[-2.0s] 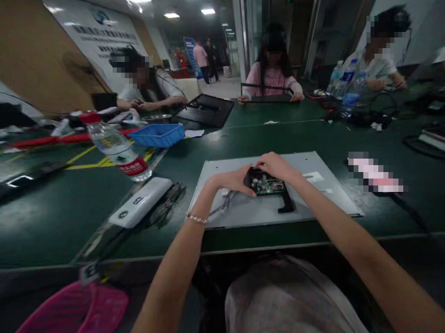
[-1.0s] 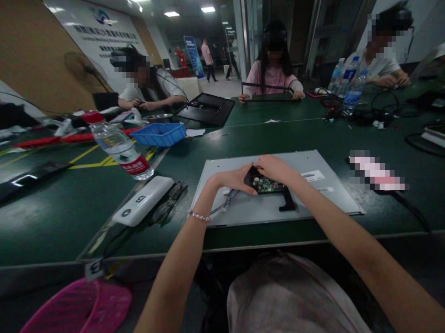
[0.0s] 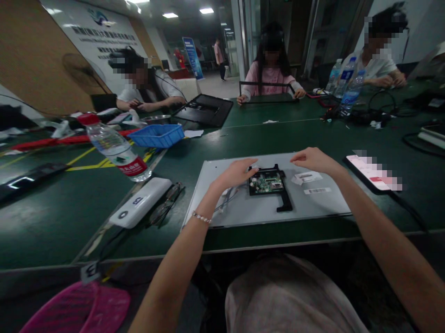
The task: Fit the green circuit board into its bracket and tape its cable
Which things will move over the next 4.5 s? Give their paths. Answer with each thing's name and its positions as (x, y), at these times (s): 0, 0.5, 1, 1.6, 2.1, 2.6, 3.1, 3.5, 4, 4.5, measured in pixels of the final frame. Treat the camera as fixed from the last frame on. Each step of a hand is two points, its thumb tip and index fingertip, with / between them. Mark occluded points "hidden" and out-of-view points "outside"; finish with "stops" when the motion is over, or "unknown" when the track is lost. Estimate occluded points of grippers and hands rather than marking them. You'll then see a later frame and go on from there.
left hand: (257, 169)/(259, 160) (251, 165)/(258, 163) (251, 165)/(256, 163) (248, 165)/(251, 164) (247, 166)/(250, 165) (247, 167)/(249, 167) (246, 165)/(248, 164) (255, 180)/(253, 157) (253, 196)/(254, 171) (254, 196)/(258, 169)
right hand: (295, 163)/(290, 163) (299, 181)/(295, 181) (297, 171)/(294, 171) (258, 168)/(254, 169) (257, 165)/(255, 163) (257, 166)/(253, 167) (263, 159)/(259, 158) (261, 164)/(261, 163) (259, 163)/(257, 164) (256, 168)/(253, 168)

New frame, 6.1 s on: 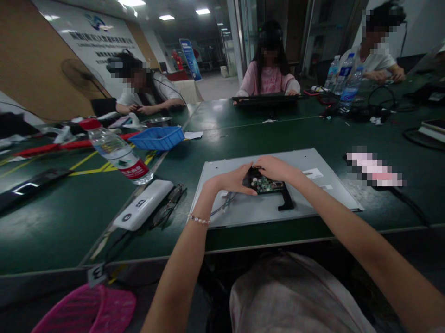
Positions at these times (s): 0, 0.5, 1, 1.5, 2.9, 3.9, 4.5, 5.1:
short white tape piece: hidden hidden (296, 175) (292, 174) (287, 182) stops
long white tape strip: hidden hidden hidden hidden (226, 184) (227, 184) (232, 178) (233, 190)
right hand: (260, 169)/(254, 171) (267, 161)/(260, 160) (299, 176)/(296, 172) (297, 174)/(291, 169) (289, 184)/(287, 185) (294, 174)/(292, 175) (289, 176)/(282, 175) (242, 212)/(237, 205)

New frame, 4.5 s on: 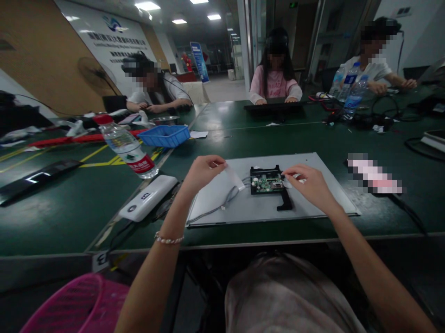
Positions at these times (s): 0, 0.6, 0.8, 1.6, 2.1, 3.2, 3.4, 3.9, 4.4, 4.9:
short white tape piece: (286, 183) (286, 183) (286, 183) (286, 183) (288, 184) (297, 178) stops
long white tape strip: (234, 177) (234, 188) (235, 189) (237, 193) (238, 194) (225, 189) hidden hidden hidden hidden
grey cable bundle: (227, 200) (228, 197) (242, 184) (242, 184) (227, 198) stops
left hand: (227, 166)/(227, 167) (227, 183)/(229, 176) (234, 192)/(237, 184) (239, 195)/(236, 186) (232, 186)/(230, 173) (248, 164)/(247, 163) (258, 167)/(258, 164) (261, 157)/(265, 158) (262, 169)/(259, 154) (254, 194)/(255, 164)
right hand: (289, 177)/(283, 176) (242, 210)/(237, 203) (242, 210)/(238, 206) (248, 218)/(239, 211) (290, 182)/(283, 178) (302, 174)/(300, 175) (301, 175)/(299, 175) (301, 174)/(300, 176) (302, 173)/(299, 174) (276, 162)/(274, 160)

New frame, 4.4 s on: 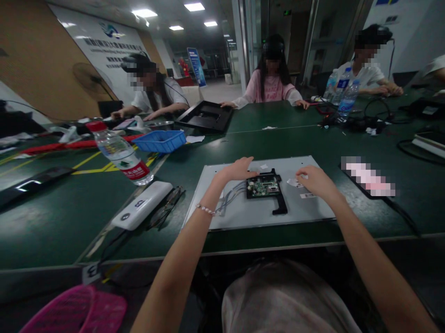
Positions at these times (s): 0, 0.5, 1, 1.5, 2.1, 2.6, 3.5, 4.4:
left hand: (258, 174)/(255, 159) (250, 199)/(251, 169) (251, 200)/(251, 171) (251, 200)/(252, 171) (252, 200)/(255, 171) (253, 200)/(254, 167) stops
right hand: (298, 177)/(295, 178) (272, 167)/(270, 165) (265, 166)/(267, 169) (264, 165)/(266, 168) (254, 172)/(253, 175) stops

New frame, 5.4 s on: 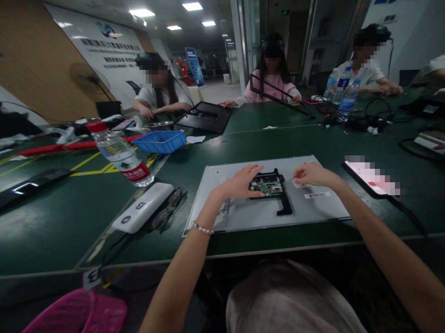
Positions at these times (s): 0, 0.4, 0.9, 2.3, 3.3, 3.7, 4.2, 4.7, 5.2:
short white tape piece: (296, 182) (290, 183) (287, 188) stops
long white tape strip: hidden (223, 187) (223, 187) (223, 192) (232, 195) (235, 196) (235, 198) (234, 196) (233, 194)
grey cable bundle: (225, 206) (225, 206) (225, 206) (225, 206) (234, 204) (242, 192) (241, 192) (230, 202) (230, 202)
left hand: (263, 195)/(264, 167) (274, 190)/(281, 174) (281, 196)/(287, 191) (222, 181)/(227, 180) (229, 194)/(233, 186) (235, 203)/(236, 194) (236, 204)/(235, 191) (235, 203)/(234, 192) (239, 208)/(240, 200)
right hand: (297, 181)/(295, 181) (293, 182)/(290, 180) (289, 187)/(288, 187) (293, 181)/(290, 183) (243, 222)/(235, 210) (239, 239)/(236, 215) (240, 240)/(237, 217) (252, 233)/(244, 219) (297, 189)/(290, 184)

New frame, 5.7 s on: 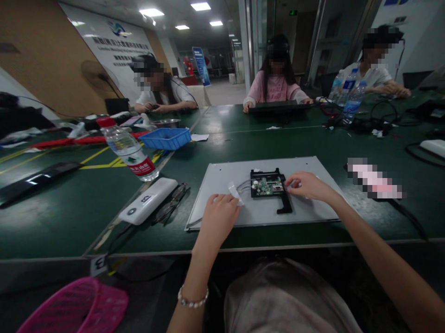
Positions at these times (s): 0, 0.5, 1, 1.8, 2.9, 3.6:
short white tape piece: (287, 188) (298, 181) (298, 182) (298, 182) (298, 182) hidden
long white tape strip: (235, 192) (230, 191) (227, 184) (227, 184) hidden hidden
left hand: (239, 206)/(239, 206) (227, 192)/(230, 194) (227, 197)/(230, 197) (228, 197)/(232, 194) (260, 186)/(259, 165) (255, 196)/(256, 166)
right hand: (289, 190)/(287, 188) (303, 178)/(302, 177) (277, 172)/(275, 169) (269, 161)/(268, 164) (286, 166)/(286, 167) (275, 166)/(273, 167)

